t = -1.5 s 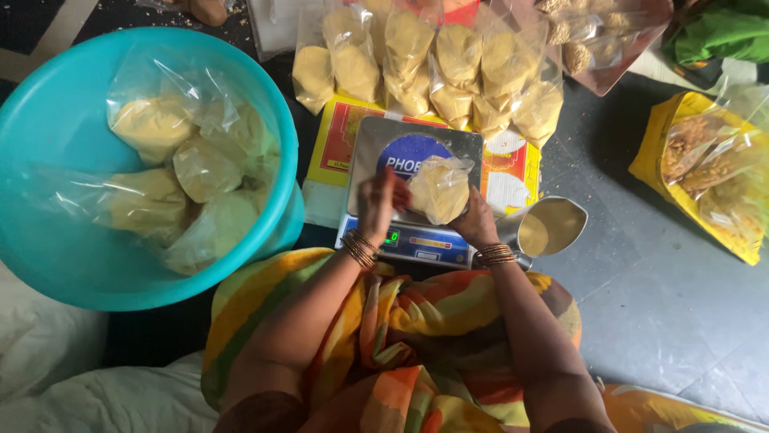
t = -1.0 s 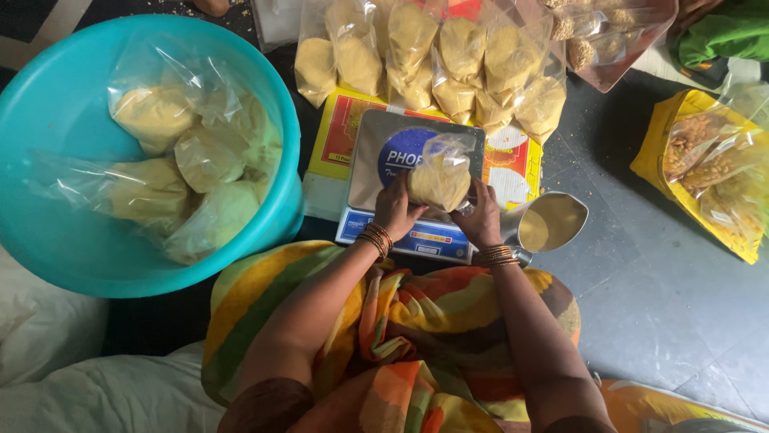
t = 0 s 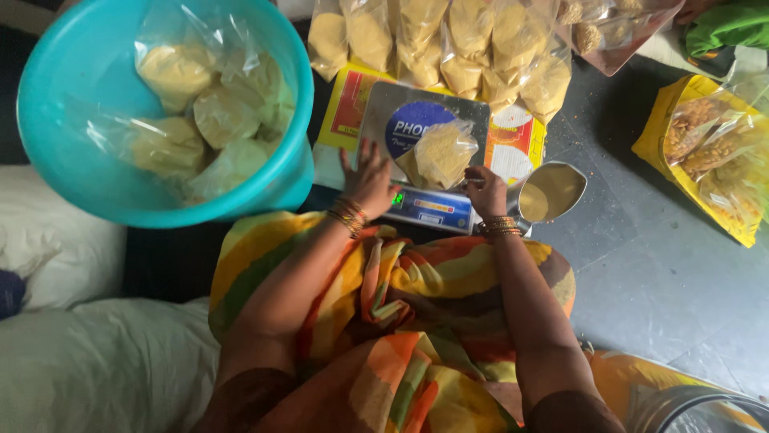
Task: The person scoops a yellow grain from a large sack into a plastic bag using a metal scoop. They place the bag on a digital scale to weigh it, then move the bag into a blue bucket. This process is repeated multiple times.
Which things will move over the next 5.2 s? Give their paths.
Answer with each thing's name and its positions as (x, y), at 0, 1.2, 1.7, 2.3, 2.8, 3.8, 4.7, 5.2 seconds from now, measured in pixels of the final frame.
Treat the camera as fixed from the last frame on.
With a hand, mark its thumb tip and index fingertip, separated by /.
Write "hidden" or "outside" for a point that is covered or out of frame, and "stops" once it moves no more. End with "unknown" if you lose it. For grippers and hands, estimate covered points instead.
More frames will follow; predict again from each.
left hand: (396, 189)/(385, 163) (380, 194)/(373, 186) (381, 187)/(374, 183) (387, 173)/(385, 159) (386, 175)/(385, 166) (380, 178)/(381, 174) (382, 178)/(382, 174) (390, 177)/(390, 173)
right hand: (471, 181)/(468, 169) (478, 134)/(482, 125) (531, 99)/(525, 100) (460, 148)/(451, 139) (429, 147)/(427, 140) (593, 116)/(589, 127) (477, 135)/(471, 129) (432, 151)/(438, 143)

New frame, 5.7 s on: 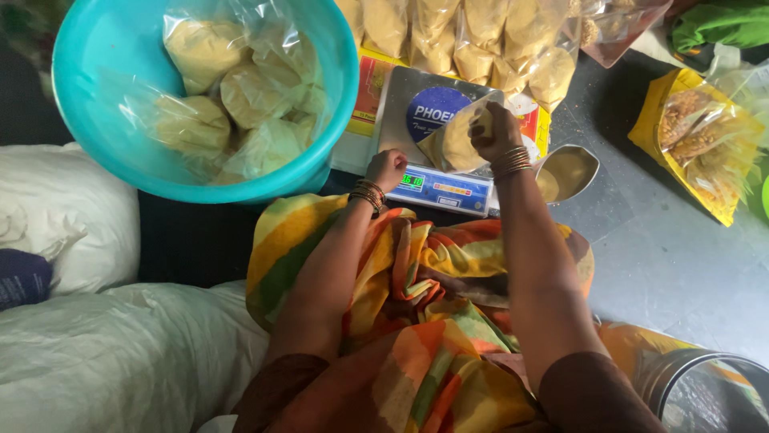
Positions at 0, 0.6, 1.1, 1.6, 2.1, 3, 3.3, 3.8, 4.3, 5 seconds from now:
clear plastic bag of yellow grain: (460, 140) (460, 140) (460, 140) (463, 140) (454, 130) (474, 138) (474, 138) (474, 138) (474, 138) (532, 129)
left hand: (404, 163)/(404, 161) (403, 165)/(401, 159) (399, 168)/(398, 162) (426, 173)/(427, 146) (442, 194)/(435, 144) (420, 161)/(416, 148) (417, 164)/(413, 152) (417, 166)/(414, 156) (415, 163)/(413, 155) (421, 163)/(419, 157)
right hand: (488, 102)/(482, 110) (600, 98)/(598, 105) (571, 157)/(574, 163) (553, 132)/(552, 123) (436, 136)/(442, 125) (589, 89)/(583, 97) (620, 133)/(613, 143) (593, 149)/(587, 151) (550, 144)/(529, 123) (577, 97)/(569, 101)

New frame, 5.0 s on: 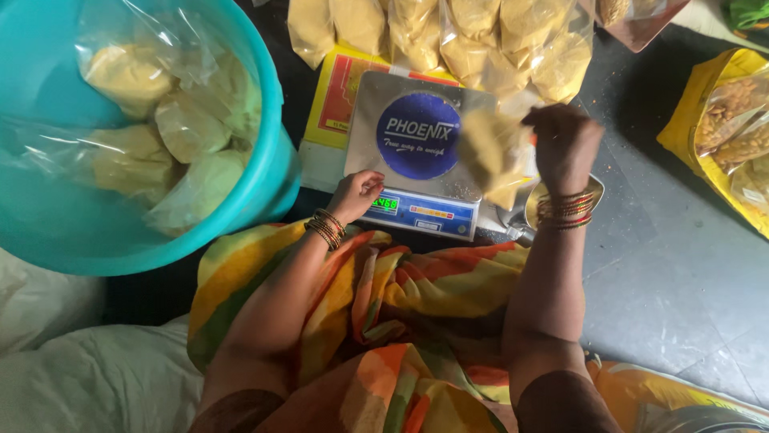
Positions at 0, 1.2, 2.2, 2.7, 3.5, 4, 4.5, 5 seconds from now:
clear plastic bag of yellow grain: (497, 147) (515, 119) stops
clear plastic bag of yellow grain: (223, 82) (223, 82) (227, 81) (289, 104) (425, 157) (428, 138) (433, 143) (429, 145)
left hand: (383, 187)/(383, 179) (360, 184)/(364, 168) (226, 57)/(207, 44) unknown
right hand: (537, 114)/(529, 118) (494, 164)/(500, 154) (462, 185)/(459, 182) (461, 184)/(458, 180) (484, 164)/(481, 143) (433, 180)/(443, 144) (477, 165)/(473, 136) (474, 156)/(458, 140)

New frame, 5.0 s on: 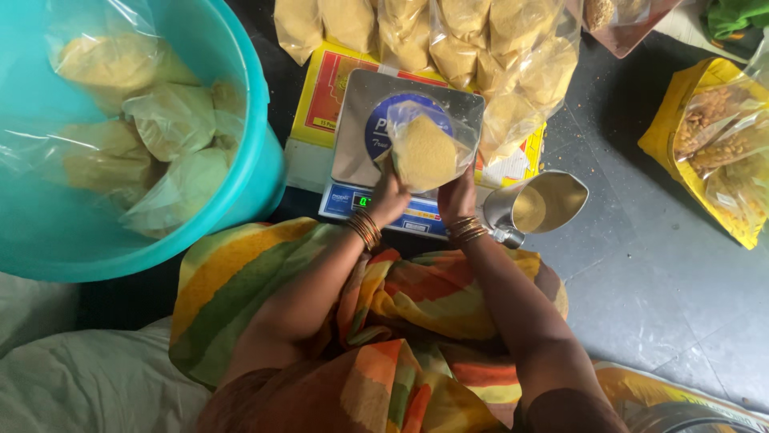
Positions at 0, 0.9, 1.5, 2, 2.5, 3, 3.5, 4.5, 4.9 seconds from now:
clear plastic bag of yellow grain: (425, 149) (429, 158) (430, 166) (436, 172) (440, 168) (438, 169) (447, 171) stops
left hand: (404, 193)/(391, 146) (420, 117)/(422, 125) (431, 122)/(435, 129) (443, 128)/(436, 135) (440, 133)/(440, 122) (430, 130)/(427, 121) (462, 99)/(455, 103) (438, 168)/(434, 156) (445, 163)/(452, 165)
right hand: (470, 159)/(454, 144) (499, 151)/(480, 148) (539, 147)/(563, 137) (609, 147)/(693, 173) (633, 169)/(734, 208) (495, 250)/(493, 235) (553, 154)/(557, 147) (524, 152)/(521, 150) (525, 154)/(522, 151)

